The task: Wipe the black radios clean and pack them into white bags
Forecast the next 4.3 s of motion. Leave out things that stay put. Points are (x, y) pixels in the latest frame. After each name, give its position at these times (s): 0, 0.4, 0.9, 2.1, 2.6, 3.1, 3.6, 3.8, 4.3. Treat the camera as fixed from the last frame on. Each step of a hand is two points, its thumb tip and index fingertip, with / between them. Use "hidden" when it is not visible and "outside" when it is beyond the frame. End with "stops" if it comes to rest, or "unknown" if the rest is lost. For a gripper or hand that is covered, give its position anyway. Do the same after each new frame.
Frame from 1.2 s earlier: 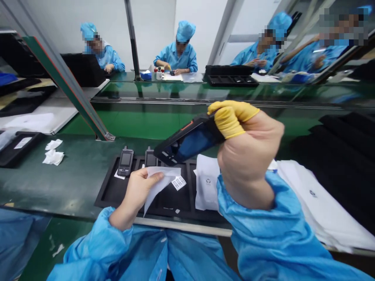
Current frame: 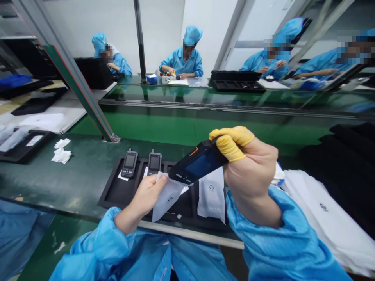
black radio: (199, 162) (207, 154) (199, 161) (196, 167) hidden hidden hidden hidden hidden
white bag: (166, 196) (167, 194) (164, 194) (187, 178) (195, 180) (178, 183) (176, 188) stops
white bag: hidden hidden hidden hidden hidden hidden (324, 200) (322, 196) (314, 182)
left hand: (170, 174)/(165, 189) (173, 176)/(170, 181) (172, 177)/(167, 187) (186, 163)/(187, 166) (192, 155)/(201, 153) (175, 149)/(177, 158) (179, 155)/(174, 144) (182, 159)/(175, 150) (194, 171)/(187, 167)
right hand: (216, 136)/(212, 132) (240, 124)/(236, 120) (213, 134)/(209, 133) (191, 152)/(189, 153) (207, 205)/(199, 157) (187, 189)/(189, 175) (341, 185)/(348, 187) unknown

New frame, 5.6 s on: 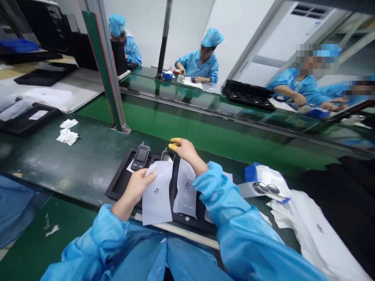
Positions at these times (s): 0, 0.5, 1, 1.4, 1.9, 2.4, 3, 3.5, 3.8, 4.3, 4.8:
black radio: (167, 157) (174, 160) (219, 140) (214, 150) (206, 163) (206, 167) (211, 169) (228, 169) (229, 168) (216, 177) hidden
white bag: (157, 194) (153, 190) (172, 174) (169, 173) (173, 186) (190, 177) (190, 177) (197, 178) (186, 181) (197, 183) (200, 179)
left hand: (159, 174)/(155, 176) (162, 177)/(155, 175) (175, 176)/(170, 173) (173, 173)/(170, 172) (182, 175)/(178, 168) (193, 171)/(186, 157) (197, 176)/(187, 156) (199, 180)/(190, 158) (190, 172)/(188, 163) (203, 179)/(194, 163) (191, 157)/(187, 158)
right hand: (167, 150)/(166, 147) (176, 145)/(175, 146) (253, 112)/(241, 115) (233, 123)/(231, 125) (215, 132)/(213, 135) (203, 141)/(202, 142) (207, 143)/(207, 145) (222, 136)/(221, 138) (227, 136)/(226, 138) (206, 148)/(206, 152) (199, 161)/(200, 160)

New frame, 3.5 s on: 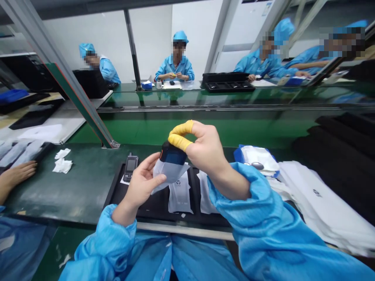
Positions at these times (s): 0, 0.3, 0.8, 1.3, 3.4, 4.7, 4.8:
black radio: (172, 160) (172, 159) (171, 169) hidden hidden hidden hidden
white bag: (168, 173) (161, 179) (168, 178) (163, 174) (159, 175) hidden hidden
white bag: hidden hidden hidden hidden (316, 177) (121, 202) (118, 202)
left hand: (166, 175)/(162, 157) (159, 170)/(163, 162) (167, 173)/(166, 161) (151, 157)/(154, 158) (170, 179)/(165, 173) (117, 181)/(122, 187) (116, 184)/(120, 186)
right hand: (169, 134)/(171, 136) (173, 132)/(174, 135) (163, 146)/(165, 149) (157, 159)/(161, 157) (326, 160)/(320, 161) (126, 154)/(130, 152) (126, 156)/(130, 155)

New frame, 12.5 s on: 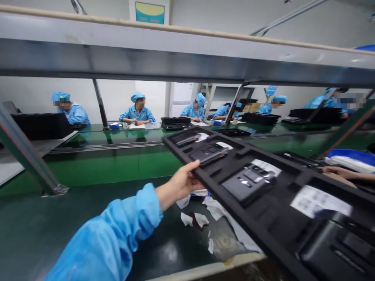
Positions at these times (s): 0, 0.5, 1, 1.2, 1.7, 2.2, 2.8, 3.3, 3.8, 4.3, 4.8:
black foam tray: (270, 195) (102, 223) (98, 227) stops
black radio with belt clip: (340, 250) (153, 223) (149, 225) (148, 224) (148, 224) (141, 222) (138, 227) (137, 225) (138, 224) stops
black radio with belt clip: (249, 183) (117, 225) (118, 233) (120, 228) (120, 228) (127, 225) (113, 222) (112, 225) (111, 228) (111, 233) (103, 229)
black radio with belt clip: (209, 153) (78, 222) (81, 233) (84, 228) stops
black radio with belt clip: (187, 140) (40, 223) (43, 244) (47, 241) stops
left hand: (198, 165)/(201, 170) (81, 251)/(81, 246) (89, 264)/outside (96, 266)/outside (124, 233)/(119, 212) (124, 232)/(123, 209) (115, 230)/(116, 220) (112, 236)/(113, 220) (96, 214)/(114, 224) (112, 239)/(104, 215) (111, 232)/(102, 215)

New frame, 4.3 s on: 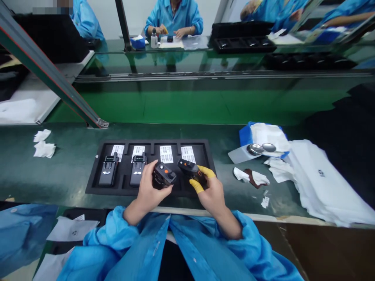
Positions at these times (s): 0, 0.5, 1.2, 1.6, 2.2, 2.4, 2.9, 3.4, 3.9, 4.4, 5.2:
black radio with belt clip: (192, 173) (194, 175) (197, 177) (194, 177) (197, 149) (193, 145) (191, 147) stops
black radio with belt clip: (163, 176) (155, 171) (161, 176) (166, 173) (160, 152) (163, 144) (165, 148) stops
black radio with belt clip: (138, 169) (138, 169) (138, 169) (138, 169) (138, 169) (138, 169) (138, 169) (138, 169) (128, 171) (115, 172) (119, 170)
black radio with belt clip: (108, 170) (108, 170) (108, 170) (108, 170) (108, 170) (108, 170) (108, 170) (108, 170) (96, 168) (106, 172) (103, 174)
left hand: (167, 182)/(156, 162) (168, 179)/(153, 160) (164, 192)/(161, 158) (174, 194)/(153, 152) (163, 150)/(162, 145) (164, 138)/(162, 137) (158, 148)/(157, 141) (116, 173)/(99, 161) (96, 168)/(95, 157) (115, 183)/(105, 161) (111, 183)/(103, 166)
right hand: (192, 178)/(194, 167) (194, 184)/(196, 170) (201, 176)/(190, 170) (195, 178)/(191, 174) (199, 152)/(201, 142) (194, 147)/(199, 137) (194, 154)/(194, 142) (140, 181)/(147, 168) (135, 185)/(140, 169) (126, 187)/(129, 169) (127, 177)/(129, 169)

